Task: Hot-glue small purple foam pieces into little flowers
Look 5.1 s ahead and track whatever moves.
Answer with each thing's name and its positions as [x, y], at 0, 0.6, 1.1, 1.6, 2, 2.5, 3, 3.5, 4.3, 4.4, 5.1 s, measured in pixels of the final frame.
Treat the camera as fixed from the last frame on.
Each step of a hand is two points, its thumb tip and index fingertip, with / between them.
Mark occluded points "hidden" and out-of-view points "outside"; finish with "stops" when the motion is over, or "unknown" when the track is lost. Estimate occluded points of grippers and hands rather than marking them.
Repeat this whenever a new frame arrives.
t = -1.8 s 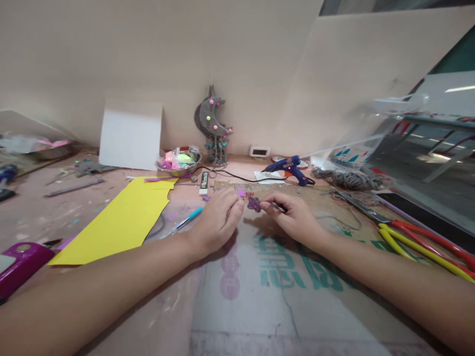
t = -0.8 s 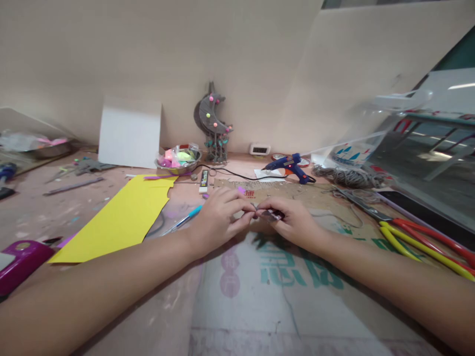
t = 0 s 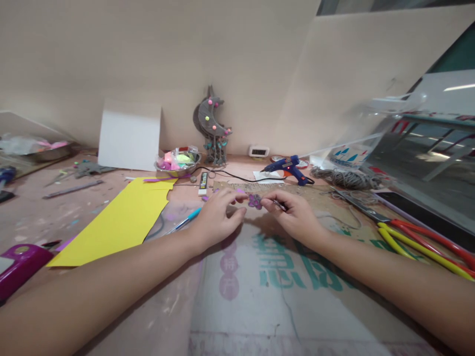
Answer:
pink thread snips: [279, 205] [278, 206] [279, 204] [275, 210] [273, 212] [272, 212] [275, 208] [273, 210] [260, 201] stops
layered purple foam flower: [255, 202] [254, 203] [256, 200] [252, 207] [251, 213] [250, 210] [252, 204] [252, 207] [241, 201] stops
left hand: [246, 209]/[249, 200] [249, 208]/[246, 215] [238, 200]/[245, 196] [248, 207]/[247, 213] [250, 209]/[251, 212] [246, 202]/[252, 209] [244, 204]/[246, 207] [249, 208]/[250, 209] [240, 202]/[243, 199] stops
right hand: [263, 201]/[260, 206] [262, 201]/[261, 208] [263, 198]/[263, 204] [259, 207]/[256, 211] [260, 213]/[253, 213] [260, 212]/[253, 212] [260, 205]/[257, 208] [259, 210]/[254, 208] [264, 204]/[255, 194] stops

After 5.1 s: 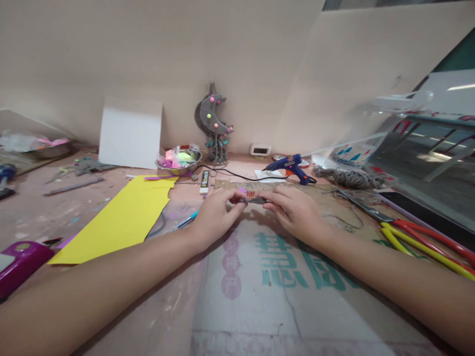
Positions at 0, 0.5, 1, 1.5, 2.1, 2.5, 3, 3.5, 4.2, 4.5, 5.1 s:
left hand: [244, 203]/[246, 201] [244, 204]/[247, 202] [246, 203]/[247, 203] [250, 209]/[250, 210] stops

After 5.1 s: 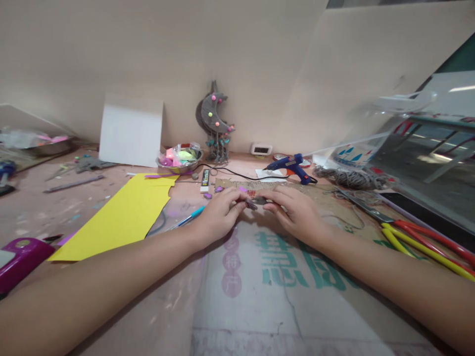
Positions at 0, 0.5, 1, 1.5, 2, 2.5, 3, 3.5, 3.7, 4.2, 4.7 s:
pink thread snips: [261, 201] [261, 204] [261, 204] [264, 199] [276, 206] [277, 204] [280, 193] [278, 196] [279, 196] [278, 195] [276, 193]
layered purple foam flower: [251, 205] [252, 206] [252, 206] [252, 205] [256, 204] [256, 202] [253, 211] [216, 170] [226, 172] [211, 186] [209, 190]
left hand: [245, 203]/[251, 206] [246, 203]/[252, 205] [247, 204]/[253, 206] [248, 204]/[256, 206] [251, 206]/[254, 207] [252, 207]/[255, 191] [251, 206]/[252, 214] [217, 171]/[217, 172] [214, 175]/[218, 175] [207, 183]/[206, 187] [211, 175]/[205, 185]
right hand: [265, 205]/[257, 196] [264, 208]/[256, 199] [264, 209]/[256, 201] [268, 202]/[259, 197] [263, 209]/[257, 206] [261, 204]/[262, 212] [267, 194]/[265, 196] [265, 195]/[264, 201] [266, 195]/[266, 201] [266, 196]/[265, 202] [266, 197]/[259, 188]

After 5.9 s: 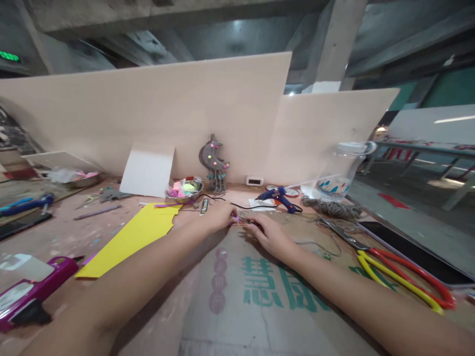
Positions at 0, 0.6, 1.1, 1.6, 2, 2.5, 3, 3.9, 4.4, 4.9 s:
pink thread snips: [255, 224] [235, 241] stops
purple foam flower cutout: [237, 219] [244, 225] [244, 228] [244, 229] [244, 228] [237, 219] [231, 216] [246, 231] stops
left hand: [237, 220]/[237, 220] [242, 223]/[242, 227] [239, 224]/[242, 232] [241, 228]/[241, 235] [241, 227]/[241, 235] [234, 218]/[233, 224] [229, 212]/[227, 222] [244, 231]/[245, 238] [204, 213]/[208, 213] [207, 218]/[207, 216]
right hand: [249, 225]/[243, 220] [255, 217]/[252, 223] [247, 229]/[246, 232] [247, 228]/[246, 232] [245, 229]/[243, 226] [252, 220]/[255, 226] [283, 200]/[295, 214] [249, 230]/[250, 229] [249, 227]/[250, 234] [249, 227]/[248, 234]

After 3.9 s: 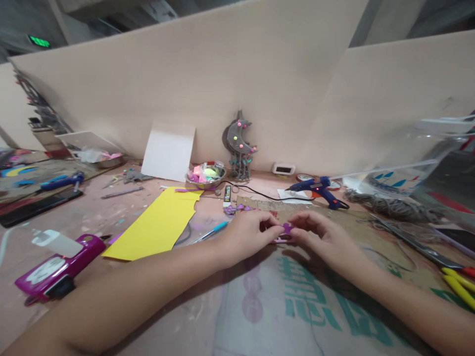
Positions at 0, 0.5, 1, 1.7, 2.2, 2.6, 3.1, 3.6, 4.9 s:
purple foam flower cutout: hidden [231, 211] [231, 211] [243, 200] [242, 200] [238, 205] [243, 204] [247, 209] [248, 207]
left hand: [285, 229]/[284, 237] [231, 203]/[235, 202] [233, 207]/[233, 206] [241, 196]/[247, 194] [236, 197]/[239, 196] [233, 211]/[236, 210] [238, 198]/[238, 198] [247, 211]/[253, 203] [241, 209]/[241, 210]
right hand: [291, 228]/[289, 226] [291, 224]/[289, 232] [291, 225]/[288, 232] [290, 226]/[288, 233] [290, 227]/[287, 234] [289, 228]/[286, 235] [287, 229]/[285, 237] stops

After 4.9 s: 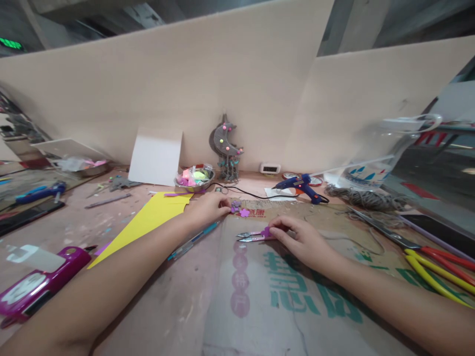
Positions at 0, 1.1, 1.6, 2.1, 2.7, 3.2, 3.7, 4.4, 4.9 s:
purple foam flower cutout: [266, 232] [267, 235] [268, 234] [271, 226] [267, 226] [263, 225] stops
gray yarn strand: [360, 244] [360, 244] [360, 244] [360, 244] [360, 244] [321, 221] [307, 224] [300, 239] [306, 241]
left hand: [229, 210]/[229, 210] [267, 233]/[268, 238] [264, 230]/[264, 237] [254, 234]/[262, 235] [266, 228]/[263, 234] [262, 226]/[265, 231] [257, 220]/[253, 236] [261, 222]/[262, 233] [259, 218]/[257, 232]
right hand: [270, 228]/[269, 234] [270, 229]/[271, 237] [271, 228]/[273, 236] [276, 220]/[276, 228] [276, 223]/[273, 230] [321, 211]/[310, 205] [306, 209]/[304, 211] [302, 209]/[311, 215] [298, 195]/[301, 186]

